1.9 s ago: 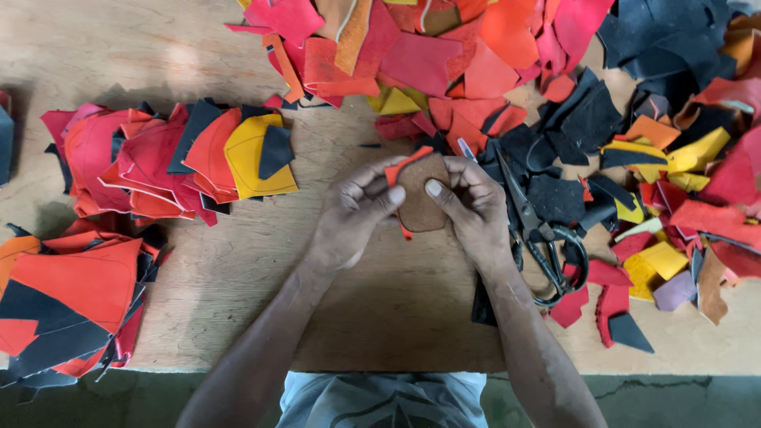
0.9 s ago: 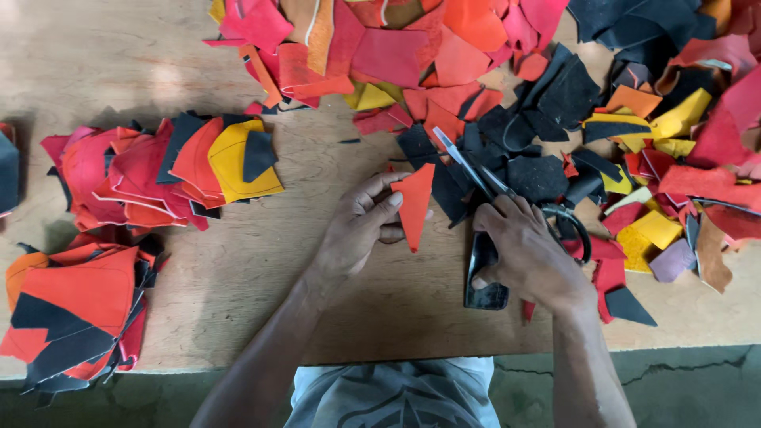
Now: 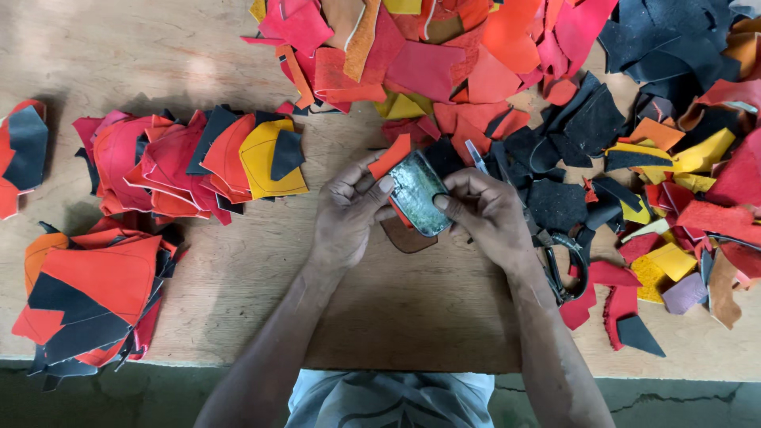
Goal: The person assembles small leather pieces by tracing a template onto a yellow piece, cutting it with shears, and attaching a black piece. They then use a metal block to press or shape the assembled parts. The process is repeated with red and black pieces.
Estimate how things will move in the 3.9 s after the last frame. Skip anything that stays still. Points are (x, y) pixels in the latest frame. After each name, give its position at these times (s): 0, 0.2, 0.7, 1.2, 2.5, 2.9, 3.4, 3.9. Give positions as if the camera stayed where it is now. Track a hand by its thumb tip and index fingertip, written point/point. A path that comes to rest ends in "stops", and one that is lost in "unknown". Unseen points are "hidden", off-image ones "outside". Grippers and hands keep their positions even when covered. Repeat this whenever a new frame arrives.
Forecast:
orange-red leather scrap: (390, 166) (399, 192) (397, 186) (402, 189) stops
shiny metal plate: (419, 194) (427, 185) (427, 200) (432, 206) (434, 211) (434, 211) (432, 213) (431, 207)
left hand: (385, 181)/(390, 156) (386, 181)/(395, 157) (399, 195)/(401, 163) (408, 203)/(411, 170) (410, 208)/(418, 174) (410, 206)/(418, 171) stops
right hand: (442, 204)/(444, 195) (444, 193)/(450, 190) (441, 201)/(441, 188) (432, 205)/(434, 189) stops

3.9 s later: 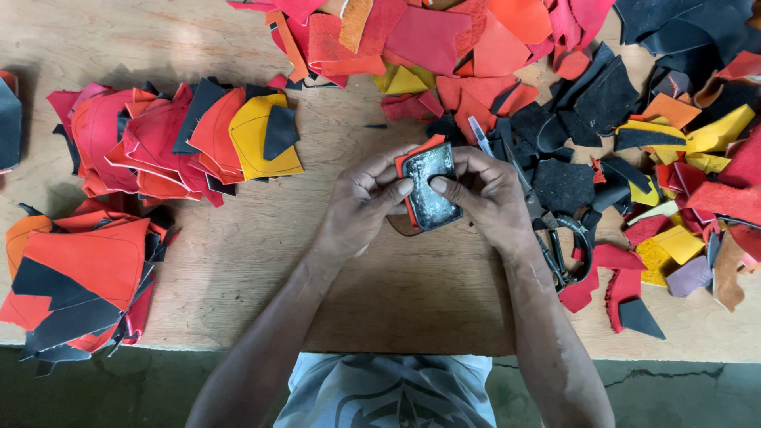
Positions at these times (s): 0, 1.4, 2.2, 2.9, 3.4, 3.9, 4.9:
shiny metal plate: (432, 188) (438, 191) (422, 167) (426, 188) (427, 182) (437, 180) (434, 184)
left hand: (410, 182)/(415, 146) (402, 178)/(410, 149) (392, 164)/(394, 133) (396, 174)/(402, 151) (399, 174)/(407, 140) (422, 225)/(419, 131) (406, 182)/(422, 161)
right hand: (433, 184)/(434, 164) (434, 173)/(447, 149) (441, 179)/(447, 157) (426, 175)/(433, 161) (427, 171)/(436, 147) (436, 165)/(443, 149) (429, 179)/(436, 152)

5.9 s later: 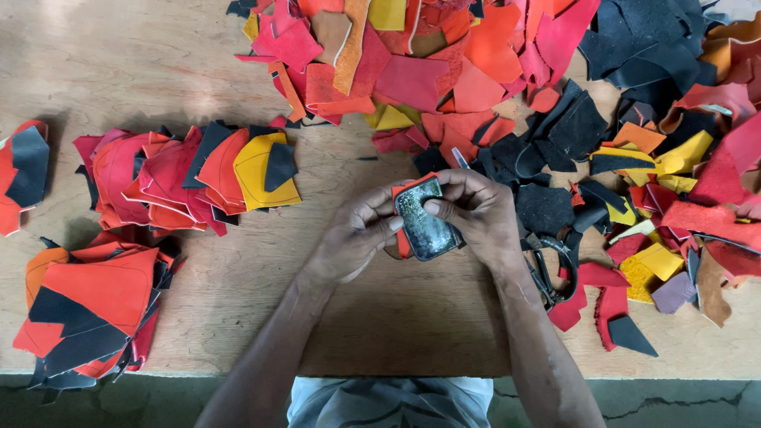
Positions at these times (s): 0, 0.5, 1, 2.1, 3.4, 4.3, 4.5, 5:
orange-red leather scrap: (400, 196) (401, 198) (400, 199) (397, 197) (412, 199) (443, 236) (444, 237) (453, 195)
shiny metal plate: (428, 220) (429, 222) (428, 216) (424, 213) (436, 227) (448, 278) (447, 278) (461, 234)
left hand: (402, 220)/(415, 188) (404, 224)/(417, 189) (404, 214)/(412, 181) (400, 211)/(411, 181) (421, 220)/(426, 187) (436, 283)/(450, 272) (431, 285)/(446, 272) (449, 245)/(460, 225)
right hand: (429, 207)/(434, 180) (427, 208)/(434, 184) (429, 197)/(437, 175) (425, 197)/(432, 175) (438, 213)/(450, 210) (456, 259)/(464, 259) (458, 259)/(460, 253) (479, 252)/(475, 229)

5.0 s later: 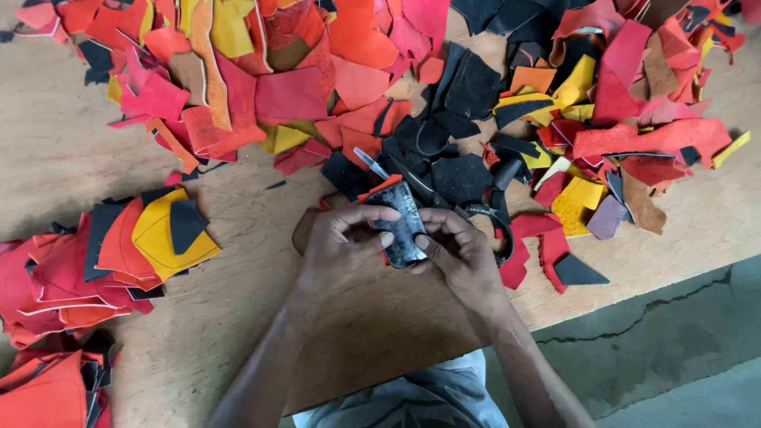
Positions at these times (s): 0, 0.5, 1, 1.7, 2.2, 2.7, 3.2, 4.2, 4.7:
orange-red leather scrap: (378, 190) (378, 199) (370, 202) (352, 195) (345, 190) (340, 189) (336, 186) (314, 174) (339, 184)
shiny metal plate: (398, 225) (397, 231) (387, 233) (375, 225) (369, 220) (365, 219) (362, 214) (348, 202) (367, 217)
squarish black leather scrap: (460, 178) (460, 178) (460, 178) (474, 172) (484, 168) (462, 201) (438, 198) (403, 185) (484, 197)
left hand: (391, 239)/(395, 216) (390, 245)/(393, 229) (381, 246)/(387, 224) (369, 241)/(370, 215) (363, 238)/(363, 212) (360, 234)/(359, 209) (358, 233)/(355, 207) (339, 224)/(332, 195) (361, 233)/(357, 206)
right hand: (418, 238)/(410, 216) (412, 246)/(409, 223) (402, 249)/(405, 221) (439, 205)/(440, 170) (493, 153)/(501, 148) (450, 228)/(452, 180) (425, 208)/(436, 182) (443, 188)/(421, 178) (468, 228)/(490, 170)

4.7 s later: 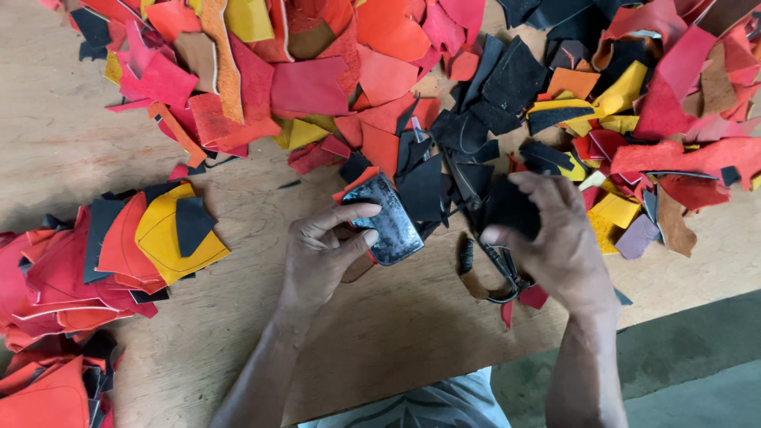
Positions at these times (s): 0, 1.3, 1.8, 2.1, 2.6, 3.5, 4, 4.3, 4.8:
orange-red leather scrap: (356, 184) (354, 176) (361, 182) (375, 183) (436, 99) (417, 105) (368, 113) (331, 158) (313, 170)
shiny metal plate: (383, 220) (381, 213) (385, 219) (399, 221) (454, 141) (439, 149) (402, 161) (364, 198) (344, 205)
squarish black leather scrap: (509, 208) (446, 196) (434, 215) (438, 216) (427, 231) stops
long tapered black leather scrap: (480, 70) (480, 70) (480, 70) (480, 70) (489, 68) (476, 77) (466, 76) (394, 155) (362, 184)
left hand: (375, 237)/(374, 209) (373, 230)/(371, 200) (379, 235)/(379, 207) (391, 236)/(395, 209) (448, 153)/(456, 126) (430, 164)/(433, 131) (389, 186)/(388, 147) (355, 216)/(353, 185) (337, 222)/(332, 194)
right hand: (489, 238)/(517, 178) (459, 190)/(452, 166) (450, 202)/(444, 174) (474, 182)/(474, 166) (469, 100)/(518, 39) (469, 92)/(495, 101) (473, 100)/(502, 79) (404, 177)/(420, 151) (379, 209)/(370, 165)

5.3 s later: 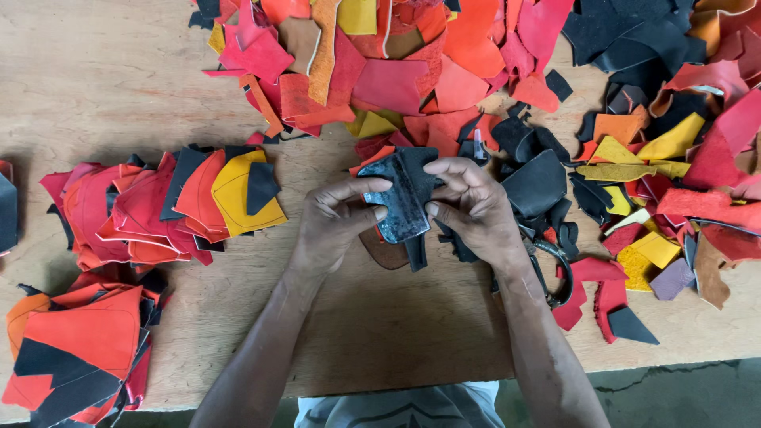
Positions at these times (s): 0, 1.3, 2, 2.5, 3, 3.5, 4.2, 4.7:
orange-red leather scrap: (371, 160) (392, 178) (451, 188) (462, 188) (473, 188) (501, 168) (564, 67) (569, 65)
shiny metal plate: (394, 197) (410, 221) (463, 230) (471, 228) (481, 228) (505, 210) (561, 107) (570, 89)
long tapered black leather scrap: (417, 184) (446, 230) (496, 237) (499, 241) (492, 261) (483, 271) (483, 271) hidden
left hand: (384, 213)/(386, 185) (394, 236)/(399, 207) (449, 243)/(459, 218) (461, 242)/(469, 218) (471, 240)/(481, 216) (495, 217)/(507, 197) (550, 114)/(571, 82) (557, 90)/(593, 19)
right hand: (427, 210)/(427, 168) (442, 228)/(450, 196) (501, 253)/(510, 213) (507, 250)/(518, 216) (513, 250)/(524, 216) (540, 232)/(544, 201) (586, 104)/(638, 47) (599, 27)/(683, 5)

